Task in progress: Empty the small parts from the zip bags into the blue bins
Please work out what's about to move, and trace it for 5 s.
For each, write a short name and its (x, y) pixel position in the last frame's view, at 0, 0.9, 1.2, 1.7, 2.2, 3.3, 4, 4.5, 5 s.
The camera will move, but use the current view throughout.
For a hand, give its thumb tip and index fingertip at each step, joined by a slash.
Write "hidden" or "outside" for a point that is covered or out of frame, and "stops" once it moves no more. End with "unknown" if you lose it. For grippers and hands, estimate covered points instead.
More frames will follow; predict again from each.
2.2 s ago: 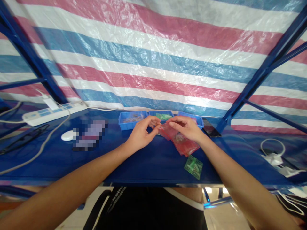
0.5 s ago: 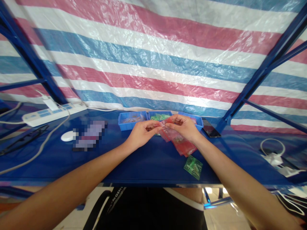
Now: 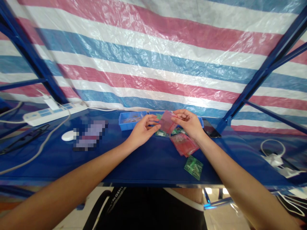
red zip bag of small parts: (167, 122) (168, 121) (168, 120) (163, 126) (164, 129) (167, 127) (166, 125) (166, 133) (164, 120)
left hand: (161, 127)/(157, 119) (160, 125)/(158, 116) (164, 130)/(164, 125) (161, 124)/(160, 126) (163, 128)/(163, 128) (164, 129)/(163, 127) (163, 127)/(160, 124) (163, 128)/(160, 122) (163, 127)/(159, 117)
right hand: (172, 119)/(174, 114) (169, 122)/(173, 121) (168, 123)/(166, 121) (167, 124)/(168, 118) (167, 126)/(167, 120) (167, 125)/(168, 119) (168, 125)/(170, 118) (165, 132)/(166, 124) (166, 129)/(166, 122)

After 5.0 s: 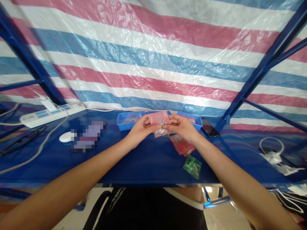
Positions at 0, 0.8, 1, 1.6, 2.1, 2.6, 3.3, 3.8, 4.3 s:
red zip bag of small parts: (159, 120) (162, 124) (178, 112) (186, 116) (186, 119) (189, 119) stops
left hand: (161, 127)/(158, 117) (157, 124)/(153, 118) (155, 122)/(151, 115) (157, 124)/(156, 118) (159, 128)/(159, 124) (160, 139)/(164, 134) (159, 137)/(162, 135) (159, 129)/(161, 130) (163, 132)/(161, 127)
right hand: (164, 129)/(164, 122) (168, 127)/(166, 121) (181, 115)/(179, 111) (186, 110)/(186, 112) (190, 112)/(195, 116) (186, 116)/(192, 123) (170, 124)/(168, 124) (164, 131)/(163, 127) (163, 131)/(163, 128)

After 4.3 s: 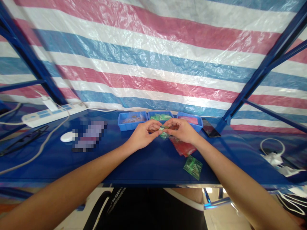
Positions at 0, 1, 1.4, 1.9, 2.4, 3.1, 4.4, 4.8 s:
green zip bag of small parts: (163, 131) (162, 132) (164, 131) (164, 131) (162, 128) (163, 122) stops
left hand: (164, 133)/(162, 127) (160, 135)/(160, 126) (162, 133)/(159, 126) (162, 135)/(160, 126) (160, 128)/(157, 121) (163, 129)/(163, 125) (161, 126)/(159, 117) (162, 127)/(161, 125)
right hand: (164, 132)/(164, 128) (163, 134)/(162, 129) (164, 134)/(162, 128) (164, 135)/(162, 128) (166, 130)/(158, 123) (165, 126)/(166, 128) (169, 126)/(162, 123) (166, 125)/(168, 124)

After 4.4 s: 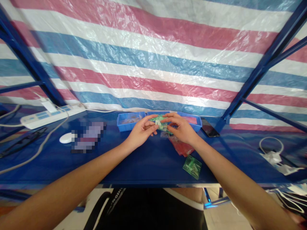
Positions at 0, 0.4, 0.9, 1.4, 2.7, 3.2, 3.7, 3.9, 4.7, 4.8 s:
green zip bag of small parts: (161, 123) (163, 122) (164, 129) (161, 122) (161, 117) stops
left hand: (160, 126)/(158, 117) (161, 127)/(160, 125) (162, 132)/(164, 125) (159, 125)/(158, 127) (165, 144)/(169, 139) (165, 146)/(170, 143) (159, 136)/(165, 132) (160, 132)/(162, 125) stops
right hand: (168, 126)/(161, 123) (164, 126)/(167, 124) (165, 125)/(164, 120) (165, 121)/(166, 130) (166, 122)/(165, 116) (170, 116)/(169, 115) (167, 121)/(167, 123) (163, 130)/(162, 126) (164, 131)/(162, 128) (165, 133)/(162, 128)

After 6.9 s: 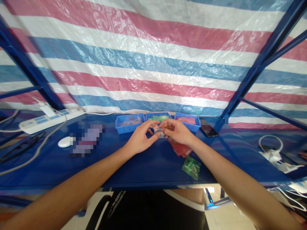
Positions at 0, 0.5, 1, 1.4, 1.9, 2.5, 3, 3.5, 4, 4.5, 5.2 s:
small clear zip bag of metal parts: (160, 133) (164, 131) (158, 127) (161, 131) (146, 119) (131, 120) stops
square green zip bag of screws: (191, 167) (191, 167) (191, 167) (191, 167) (191, 167) (191, 167) (191, 167) (191, 167) (191, 167) (197, 169) (184, 167)
red zip bag of small parts: (179, 146) (179, 146) (179, 146) (179, 146) (179, 146) (179, 146) (179, 146) (179, 146) (179, 146) (179, 146) (172, 142)
stack of red zip bags: (186, 153) (186, 153) (186, 153) (186, 153) (186, 153) (186, 153) (186, 153) (186, 153) (186, 153) (186, 153) (181, 145)
crumpled green zip bag of parts: (170, 132) (170, 132) (170, 132) (170, 132) (170, 132) (170, 132) (170, 132) (170, 132) (162, 135) (158, 135) (158, 135)
left hand: (160, 135)/(161, 124) (159, 133)/(162, 130) (159, 131)/(157, 123) (159, 133)/(162, 129) (148, 122)/(148, 115) (133, 116)/(132, 106) (157, 135)/(161, 131) (161, 143)/(166, 137) (179, 176)/(189, 159) (182, 184)/(193, 172) (184, 179)/(192, 168)
right hand: (161, 132)/(160, 128) (162, 127)/(162, 126) (161, 130)/(161, 126) (163, 127)/(162, 127) (162, 127)/(162, 129) (168, 121)/(167, 120) (171, 120)/(178, 128) (172, 127)/(177, 132) (167, 130)/(168, 136) (166, 125)/(166, 130) (171, 122)/(174, 128)

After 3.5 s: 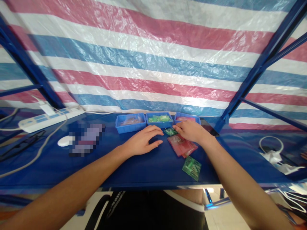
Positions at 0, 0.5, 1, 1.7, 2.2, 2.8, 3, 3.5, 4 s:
square green zip bag of screws: (192, 168) (192, 168) (197, 170) (185, 167) (152, 160) (141, 149) stops
red zip bag of small parts: (180, 144) (180, 144) (180, 144) (172, 142) (166, 145) (165, 146) (163, 145) (165, 129) (158, 128)
stack of red zip bags: (187, 153) (187, 153) (187, 153) (182, 145) (174, 146) stops
crumpled green zip bag of parts: (170, 132) (162, 135) (159, 135) stops
left hand: (162, 143)/(166, 137) (179, 176)/(189, 160) (182, 185)/(194, 172) (185, 179)/(193, 169) (143, 169)/(158, 165) (158, 131)/(162, 131) (163, 126)/(166, 127) (160, 126)/(159, 124) (159, 124)/(158, 117)
right hand: (173, 126)/(177, 132) (167, 130)/(168, 136) (167, 125)/(166, 130) (171, 122)/(174, 128) (171, 126)/(170, 128) (174, 146)/(171, 145) (172, 141)/(170, 140) (168, 126)/(168, 123) (166, 127)/(167, 125)

